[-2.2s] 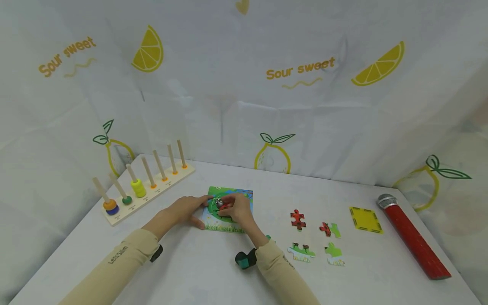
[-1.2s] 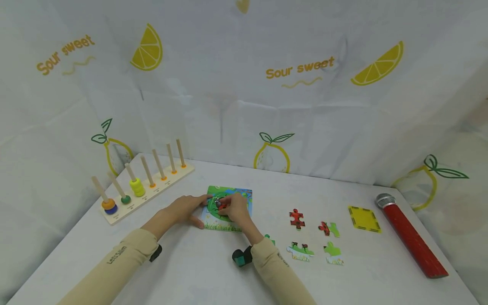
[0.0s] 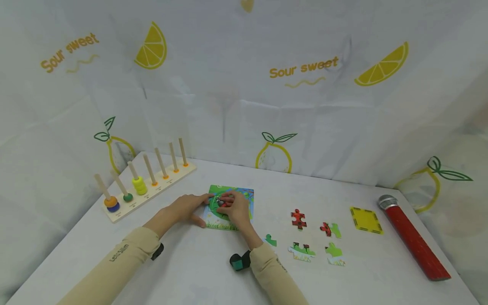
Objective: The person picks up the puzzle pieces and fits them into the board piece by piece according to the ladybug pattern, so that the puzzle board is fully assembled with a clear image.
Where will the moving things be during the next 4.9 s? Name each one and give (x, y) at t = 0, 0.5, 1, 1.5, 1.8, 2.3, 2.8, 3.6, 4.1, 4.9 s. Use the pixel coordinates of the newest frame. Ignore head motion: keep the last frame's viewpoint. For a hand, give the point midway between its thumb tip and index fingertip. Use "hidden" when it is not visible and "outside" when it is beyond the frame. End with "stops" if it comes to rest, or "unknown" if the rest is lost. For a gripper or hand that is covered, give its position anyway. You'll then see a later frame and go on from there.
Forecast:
right hand: (224, 204) (224, 206) (223, 206) (223, 206) (223, 207) (223, 204) (227, 206) (228, 206) (230, 204) (257, 199)

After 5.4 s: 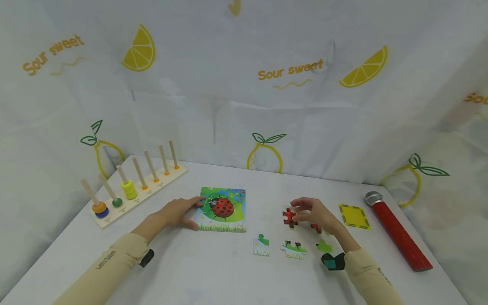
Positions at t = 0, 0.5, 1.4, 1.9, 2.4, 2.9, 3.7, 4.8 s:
red spotted puzzle piece: (290, 218) (290, 217) (293, 215) (287, 215) (277, 213) (261, 209) (238, 204) (224, 205)
right hand: (297, 211) (298, 217) (303, 214) (297, 215) (287, 214) (272, 209) (249, 206) (232, 206)

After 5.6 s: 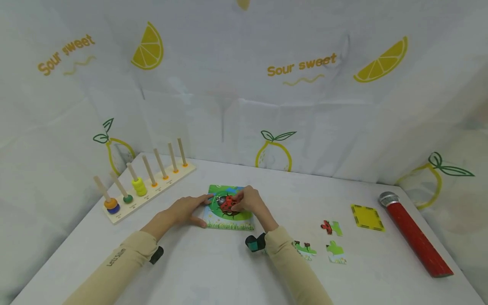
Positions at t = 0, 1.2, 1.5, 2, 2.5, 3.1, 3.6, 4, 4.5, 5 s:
right hand: (237, 205) (238, 203) (236, 204) (239, 205) (240, 206) (240, 206) (266, 198) (317, 202) (343, 219) (346, 229)

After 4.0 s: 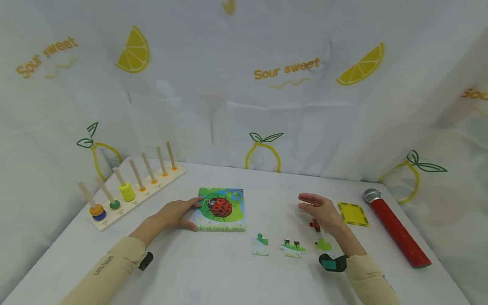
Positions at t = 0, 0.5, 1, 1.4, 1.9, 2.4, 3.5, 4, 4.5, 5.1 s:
red and light green puzzle piece: (315, 225) (315, 225) (315, 225) (320, 225) (320, 225) (319, 225) (296, 212) (272, 209) (250, 206) (235, 207)
right hand: (305, 201) (331, 216) (333, 226) (330, 225) (329, 226) (330, 227) (307, 214) (284, 210) (263, 207) (246, 207)

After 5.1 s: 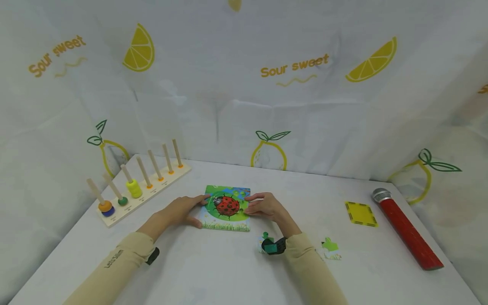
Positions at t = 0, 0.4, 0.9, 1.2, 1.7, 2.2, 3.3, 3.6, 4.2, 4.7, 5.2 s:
right hand: (252, 205) (249, 207) (249, 207) (249, 208) (250, 205) (250, 205) (281, 221) (279, 233) (279, 243) (274, 246) (273, 247)

